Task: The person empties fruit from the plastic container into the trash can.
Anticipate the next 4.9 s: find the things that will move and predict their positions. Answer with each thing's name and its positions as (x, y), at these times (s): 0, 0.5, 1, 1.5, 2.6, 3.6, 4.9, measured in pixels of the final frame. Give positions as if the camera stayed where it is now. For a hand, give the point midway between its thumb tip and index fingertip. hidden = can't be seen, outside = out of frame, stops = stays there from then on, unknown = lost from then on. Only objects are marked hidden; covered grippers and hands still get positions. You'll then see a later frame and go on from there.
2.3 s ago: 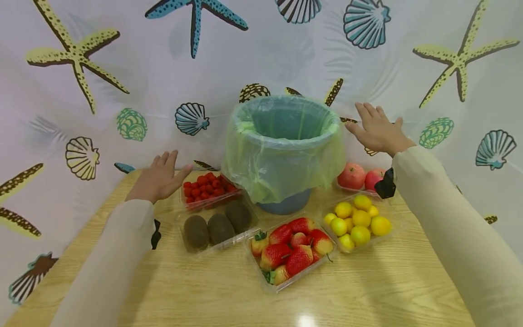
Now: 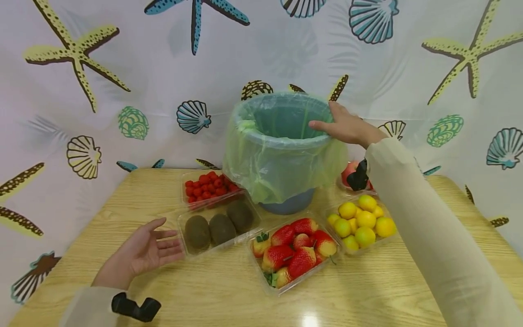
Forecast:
clear plastic kiwi tray: (219, 225) (219, 227) (217, 226) (220, 226) (217, 229) (195, 224) hidden
brown kiwi: (197, 233) (197, 233) (195, 230) (198, 229) (195, 235) (171, 232) hidden
brown kiwi: (222, 229) (222, 229) (221, 229) (224, 228) (222, 232) (200, 225) hidden
brown kiwi: (240, 214) (241, 216) (239, 216) (241, 215) (239, 219) (217, 210) hidden
left hand: (170, 218) (177, 224) (177, 224) (180, 222) (179, 228) (156, 227) unknown

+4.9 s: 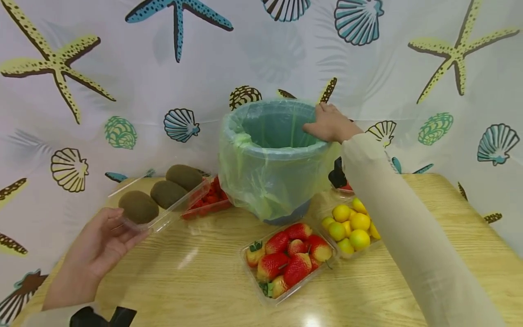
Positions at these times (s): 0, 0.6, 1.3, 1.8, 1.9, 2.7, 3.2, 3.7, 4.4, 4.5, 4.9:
clear plastic kiwi tray: hidden (155, 165) (175, 127) (202, 111) (208, 109) (237, 105) (243, 108) (249, 107) stops
brown kiwi: hidden (132, 173) (153, 134) (180, 112) (186, 109) (219, 100) (227, 99) (238, 98) (266, 114) (266, 114) hidden
brown kiwi: hidden (164, 164) (183, 126) (210, 111) (216, 109) (242, 107) (247, 110) (254, 112) hidden hidden hidden
brown kiwi: hidden (177, 149) (196, 112) (225, 99) (230, 98) (256, 103) (260, 105) (265, 108) hidden hidden hidden

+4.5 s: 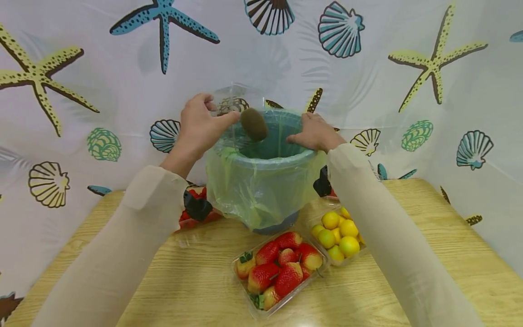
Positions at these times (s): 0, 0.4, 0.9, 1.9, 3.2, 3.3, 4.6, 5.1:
clear plastic kiwi tray: (234, 117) (236, 117) (234, 116) (219, 122) (167, 141) (164, 142) (159, 202) (160, 217)
left hand: (216, 110) (220, 108) (215, 107) (181, 116) (123, 147) (121, 148) (121, 199) (123, 217)

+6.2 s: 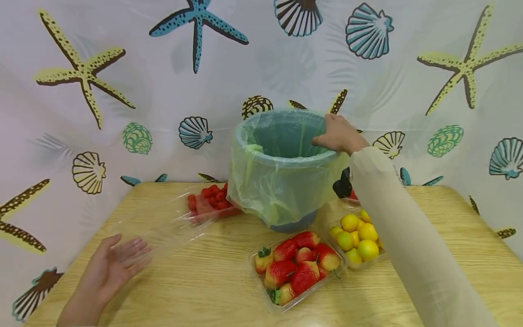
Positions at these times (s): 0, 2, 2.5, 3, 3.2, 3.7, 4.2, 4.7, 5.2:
clear plastic kiwi tray: (162, 231) (137, 250) stops
left hand: (131, 228) (95, 236) (99, 218) (138, 199) (157, 198) (198, 207) (188, 212) (194, 210) (197, 211)

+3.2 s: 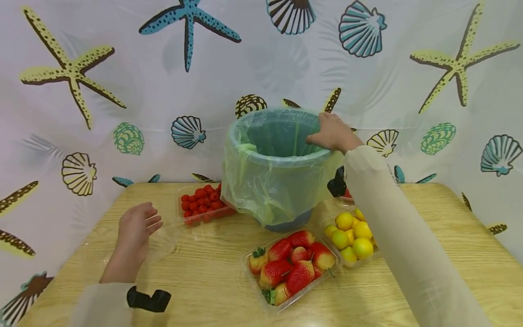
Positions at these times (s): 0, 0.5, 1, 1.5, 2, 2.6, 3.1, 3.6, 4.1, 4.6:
left hand: (150, 199) (191, 208) (182, 212) (188, 211) (190, 212) (189, 213) (186, 220) (185, 218) (181, 213) (171, 214)

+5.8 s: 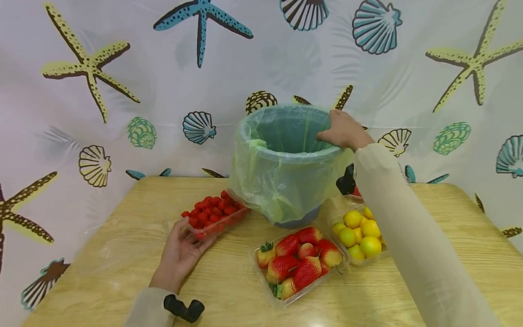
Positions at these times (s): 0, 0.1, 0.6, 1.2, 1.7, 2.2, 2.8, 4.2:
clear plastic tray of red raspberries: (213, 214) (214, 215) (207, 213) (191, 201) (166, 185) (169, 152) (208, 123) (256, 121)
left hand: (185, 215) (186, 217) (184, 215) (169, 204) (145, 187) (145, 156) (178, 125) (226, 110)

